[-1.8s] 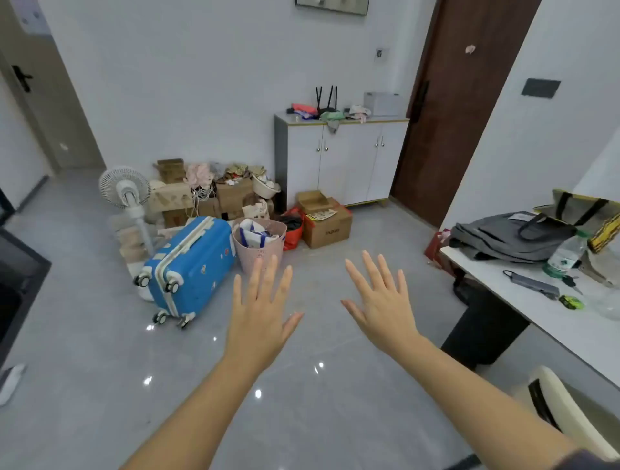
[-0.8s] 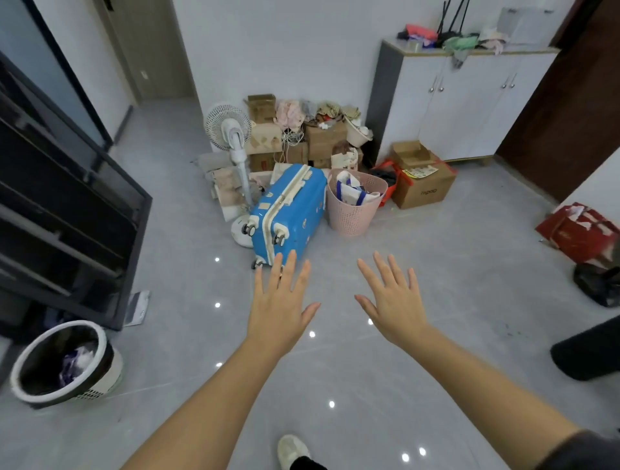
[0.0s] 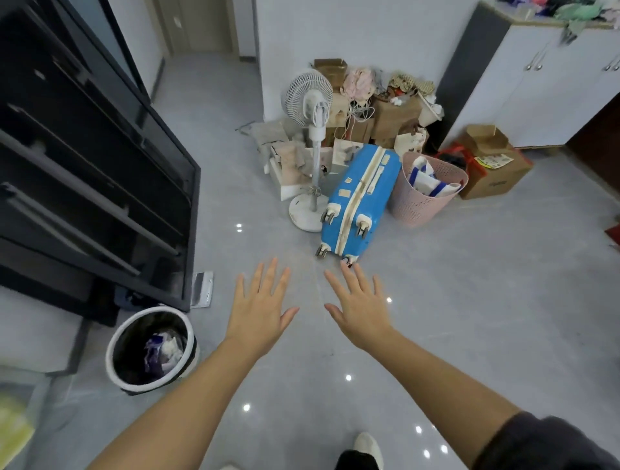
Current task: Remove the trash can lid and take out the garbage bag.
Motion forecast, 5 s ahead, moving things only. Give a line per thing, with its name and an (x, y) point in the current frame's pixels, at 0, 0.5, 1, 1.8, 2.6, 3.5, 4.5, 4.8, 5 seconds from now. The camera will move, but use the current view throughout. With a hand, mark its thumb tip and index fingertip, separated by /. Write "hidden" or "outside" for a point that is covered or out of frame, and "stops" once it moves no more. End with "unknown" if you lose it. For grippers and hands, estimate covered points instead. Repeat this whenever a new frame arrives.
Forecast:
white trash can rim ring: (150, 349) (150, 349) (150, 349) (152, 351) (145, 340) (250, 331) (248, 334) stops
left hand: (294, 304)/(281, 274) (210, 308)/(197, 286) (168, 344)/(155, 332) (109, 368)/(106, 360) (102, 359)/(98, 346) (218, 338)/(219, 334) (223, 345)/(221, 343) (212, 352)/(208, 349) (197, 362)/(201, 359)
right hand: (326, 299)/(329, 267) (234, 302)/(235, 283) (187, 338)/(185, 320) (188, 335)/(190, 332) (186, 332)/(187, 323) (278, 334)/(280, 327) (267, 333)/(276, 325) (228, 335)/(232, 328) (204, 342)/(208, 336)

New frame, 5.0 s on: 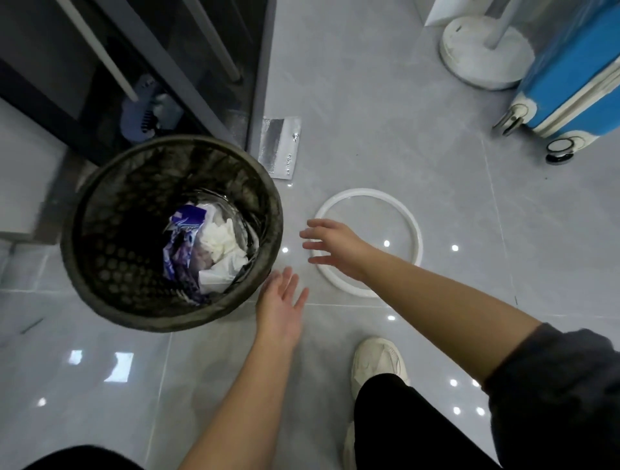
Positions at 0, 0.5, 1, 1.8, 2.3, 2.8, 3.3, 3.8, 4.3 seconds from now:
black garbage bag: (176, 235) (176, 235) (159, 243) (151, 244) (165, 252) (181, 243) (191, 238) (181, 230) (178, 216)
left hand: (283, 275)/(287, 268) (262, 291)/(266, 284) (256, 282)/(259, 284) (194, 270)/(186, 287) (100, 304)/(83, 299) (12, 215)/(32, 245) (44, 194)/(55, 211) (73, 170)/(65, 191) outside/(17, 147)
right hand: (305, 233)/(307, 225) (281, 253)/(270, 252) (290, 231)/(278, 223) (260, 238)/(257, 244) (277, 236)/(290, 217) (288, 162)/(299, 179) (296, 178)/(300, 186) (249, 130)/(251, 146) (247, 95)/(253, 116)

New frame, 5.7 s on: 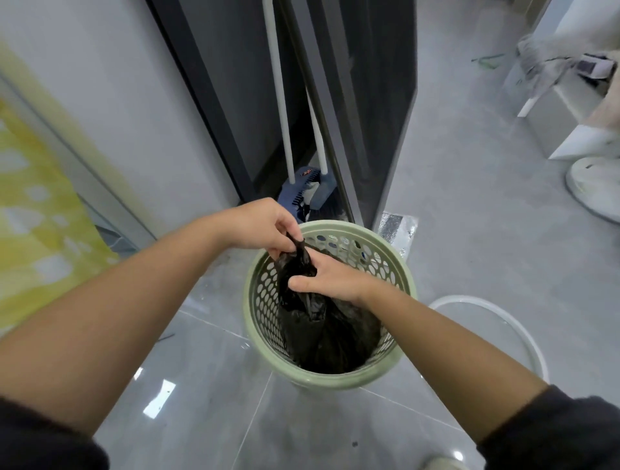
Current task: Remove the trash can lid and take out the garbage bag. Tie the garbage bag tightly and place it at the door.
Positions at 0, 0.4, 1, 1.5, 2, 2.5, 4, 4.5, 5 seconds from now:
white trash can rim ring: (482, 354) (482, 354) (482, 354) (482, 354) (482, 354) (482, 354) (486, 338) (446, 286) (462, 277)
black garbage bag: (325, 320) (320, 323) (316, 314) (327, 262) (556, 240) (597, 359) (594, 372) (525, 339) (597, 357)
left hand: (294, 247)/(302, 245) (292, 258)/(299, 258) (250, 286)/(245, 291) (262, 234)/(258, 246) (408, 217)/(419, 249) (489, 307)/(493, 326) (480, 305)/(461, 294) (472, 250)/(442, 235) (465, 232)/(437, 221)
right hand: (281, 279)/(275, 252) (282, 271)/(286, 272) (295, 236)/(315, 254) (325, 110)/(345, 140) (608, 14)/(613, 67) (612, 245)/(605, 263) (596, 277)/(603, 295) (590, 264)/(601, 273) (611, 268)/outside

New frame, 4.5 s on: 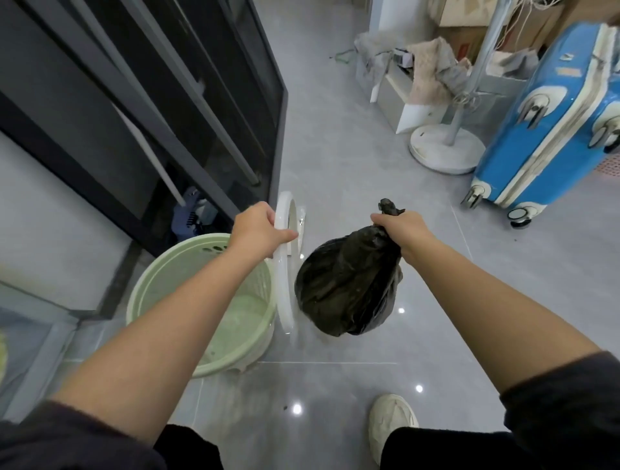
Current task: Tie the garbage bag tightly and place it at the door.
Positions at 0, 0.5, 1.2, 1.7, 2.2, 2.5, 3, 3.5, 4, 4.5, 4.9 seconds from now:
white trash can rim ring: (286, 262) (286, 253) (207, 302) (208, 300) (196, 301) (193, 306) stops
black garbage bag: (349, 281) (385, 278) (317, 315) (319, 319) (320, 316) (323, 312) (342, 302) (352, 307) (345, 318) (343, 321) (335, 324)
left hand: (296, 231)/(274, 226) (280, 221)/(259, 218) (125, 317)/(128, 320) (135, 315)/(135, 318) (267, 271)/(253, 241) (276, 276)/(259, 246) (328, 285)/(327, 282) (348, 288)/(349, 286) (355, 285)/(353, 291) (349, 278)/(349, 282) (344, 267)/(340, 271)
right hand: (371, 219)/(378, 223) (380, 218)/(386, 218) (324, 264)/(335, 269) (314, 271)/(327, 278) (315, 271)/(334, 278) (321, 267)/(338, 277) (337, 252)/(339, 269) (352, 259)/(361, 275) (357, 259)/(352, 260) (344, 292)/(343, 292) (341, 286)/(333, 287)

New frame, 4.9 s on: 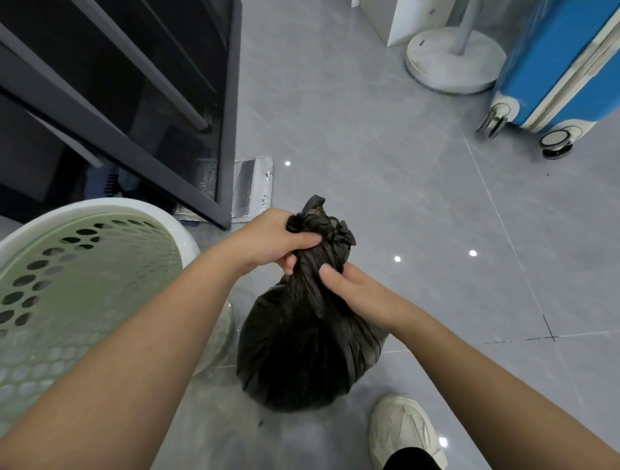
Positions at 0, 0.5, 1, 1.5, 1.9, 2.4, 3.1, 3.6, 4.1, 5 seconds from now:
black garbage bag: (310, 331) (325, 344) (335, 356) (341, 350) (343, 346) (335, 319) (332, 314) (340, 307) (312, 307) (306, 303)
left hand: (319, 238)/(314, 246) (292, 225)/(293, 222) (311, 264)/(298, 272) (307, 308)/(343, 255) (304, 290)/(288, 303) (299, 278)/(294, 303) (308, 284)/(295, 292) (308, 260)/(297, 286) (296, 258)/(284, 283) (284, 255)/(271, 276)
right hand: (315, 271)/(304, 273) (316, 277)/(319, 300) (305, 285)/(315, 300) (310, 294)/(325, 311) (321, 300)/(324, 306) (327, 290)/(331, 286) (325, 285)/(337, 284) (318, 281)/(339, 285) (291, 277)/(302, 269) (297, 282)/(312, 278)

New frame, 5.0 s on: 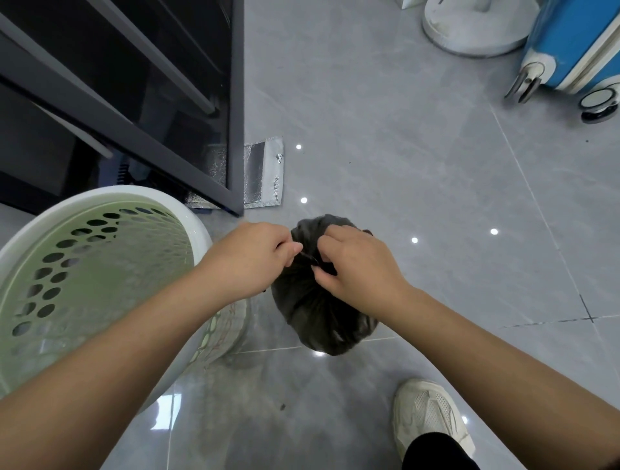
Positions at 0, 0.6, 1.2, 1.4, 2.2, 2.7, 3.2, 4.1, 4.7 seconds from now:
black garbage bag: (324, 289) (345, 306) (333, 297) (322, 282) (324, 296) (327, 296) (319, 272) (348, 313) (367, 304)
left hand: (299, 239)/(286, 262) (300, 233)/(285, 251) (297, 228)/(286, 244) (305, 238)/(288, 262) (307, 238)/(279, 264) (292, 238)/(286, 258) (328, 311)/(316, 315) (339, 233)/(339, 231) (340, 252)/(340, 248)
right hand: (314, 268)/(330, 262) (303, 263)/(314, 252) (320, 258)/(329, 253) (324, 256)/(331, 251) (312, 260)/(338, 259) (319, 251)/(330, 253) (326, 245)/(323, 250) (357, 295)/(346, 296) (362, 271)/(359, 266)

